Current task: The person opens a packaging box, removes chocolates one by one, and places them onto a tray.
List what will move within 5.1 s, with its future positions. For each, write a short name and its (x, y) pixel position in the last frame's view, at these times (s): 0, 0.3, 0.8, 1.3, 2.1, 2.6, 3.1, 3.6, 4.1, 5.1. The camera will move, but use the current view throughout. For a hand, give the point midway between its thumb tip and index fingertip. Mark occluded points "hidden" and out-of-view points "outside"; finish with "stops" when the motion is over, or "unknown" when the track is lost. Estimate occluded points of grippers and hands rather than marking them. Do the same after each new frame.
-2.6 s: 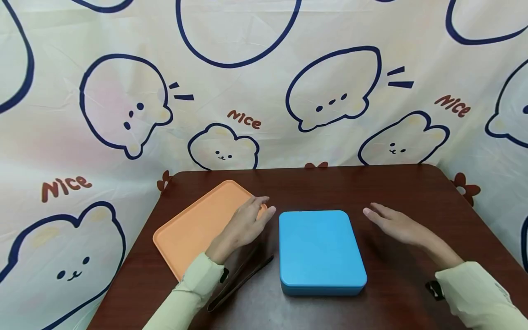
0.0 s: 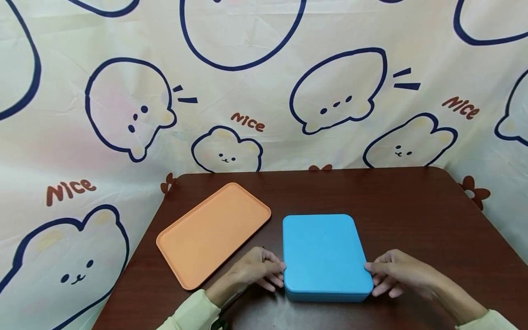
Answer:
blue square tin lid: (325, 253) (325, 253) (324, 252) (324, 252) (324, 243) (324, 237) (323, 237) (322, 242) (324, 242) (324, 232)
left hand: (281, 269) (281, 269) (281, 270) (280, 270) (279, 253) (278, 241) (277, 237) (278, 241) (273, 232) (269, 220)
right hand: (360, 271) (360, 271) (359, 272) (359, 272) (362, 264) (360, 249) (357, 237) (356, 236) (360, 228) (356, 227)

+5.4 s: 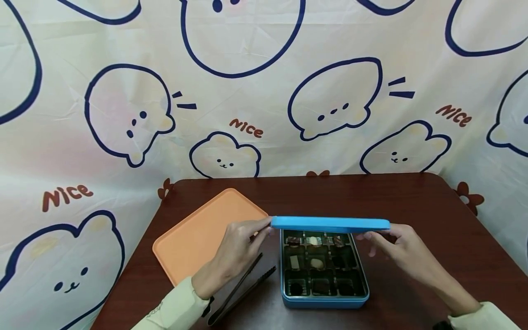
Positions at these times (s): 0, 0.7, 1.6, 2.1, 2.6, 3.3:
blue square tin lid: (327, 224) (320, 215) (317, 225) (319, 233) (322, 233) (348, 214)
right hand: (357, 232) (360, 224) (353, 222) (351, 227) (355, 225) (383, 211)

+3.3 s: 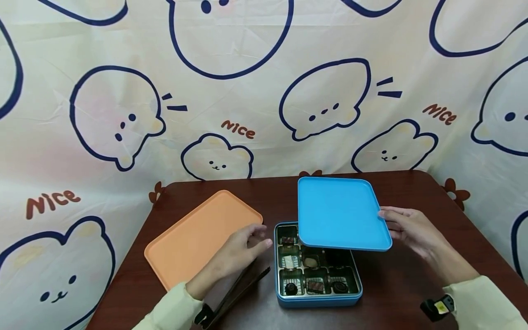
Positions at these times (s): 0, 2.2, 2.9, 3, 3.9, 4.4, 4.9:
blue square tin lid: (341, 213) hidden hidden (390, 217) stops
dark metal tongs: (237, 291) (239, 286) (240, 282) (240, 281) (234, 259) (231, 248) (231, 240)
left hand: (265, 234) (231, 290) (231, 285) (231, 284) (231, 261) (232, 247) (232, 238)

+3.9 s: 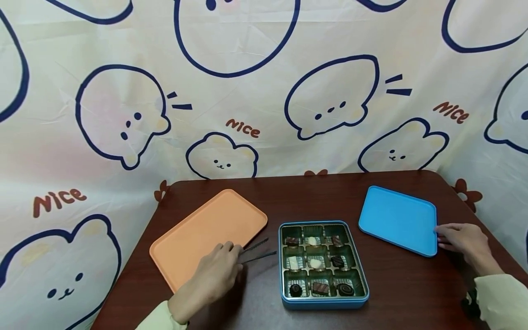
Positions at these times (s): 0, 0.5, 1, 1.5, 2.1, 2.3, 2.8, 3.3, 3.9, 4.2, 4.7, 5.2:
dark metal tongs: (238, 259) (234, 249) (235, 240) (240, 235) (247, 230) (251, 232) (255, 232) (257, 230) (260, 227) (263, 226) (267, 224) (271, 223)
left hand: (235, 261) (236, 247) (236, 238) (244, 232) (254, 230) (256, 232) (257, 236) (259, 234) (261, 235) (261, 234) (265, 232) (269, 233)
right hand: (433, 228) (439, 213) (394, 211) (361, 232) (350, 242) (349, 244) stops

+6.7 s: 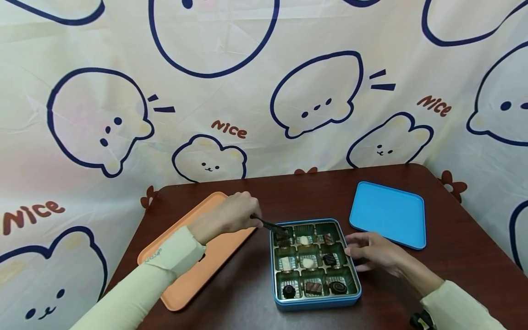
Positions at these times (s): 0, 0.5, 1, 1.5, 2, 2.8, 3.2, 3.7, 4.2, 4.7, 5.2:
dark metal tongs: (257, 218) (251, 210) (235, 207) (222, 213) (219, 216) (237, 205) (260, 213) (275, 218) (282, 221) (288, 222) (292, 223)
brown rectangular chocolate: (283, 233) (279, 222) (261, 217) (243, 221) (240, 225) stops
left hand: (255, 228) (248, 218) (232, 213) (216, 218) (213, 221) (236, 212) (256, 220) (269, 224) (273, 227) (278, 226) (283, 227)

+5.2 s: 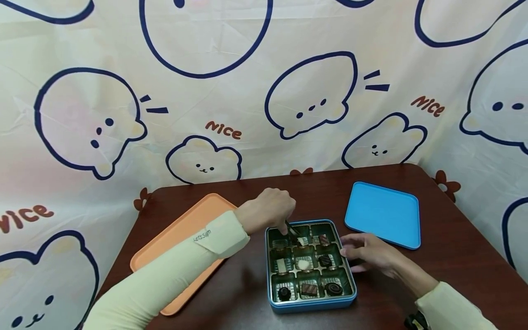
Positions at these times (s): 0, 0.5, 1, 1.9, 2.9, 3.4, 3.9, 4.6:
dark metal tongs: (287, 225) (287, 225) (285, 223) (285, 221) (285, 225) (282, 216) (269, 204) (228, 199)
white chocolate: (301, 241) (301, 241) (301, 241) (301, 241) (303, 242) (304, 239) (294, 224) (253, 210)
left hand: (278, 229) (278, 230) (278, 228) (275, 226) (276, 227) (272, 223) (257, 211) (217, 204)

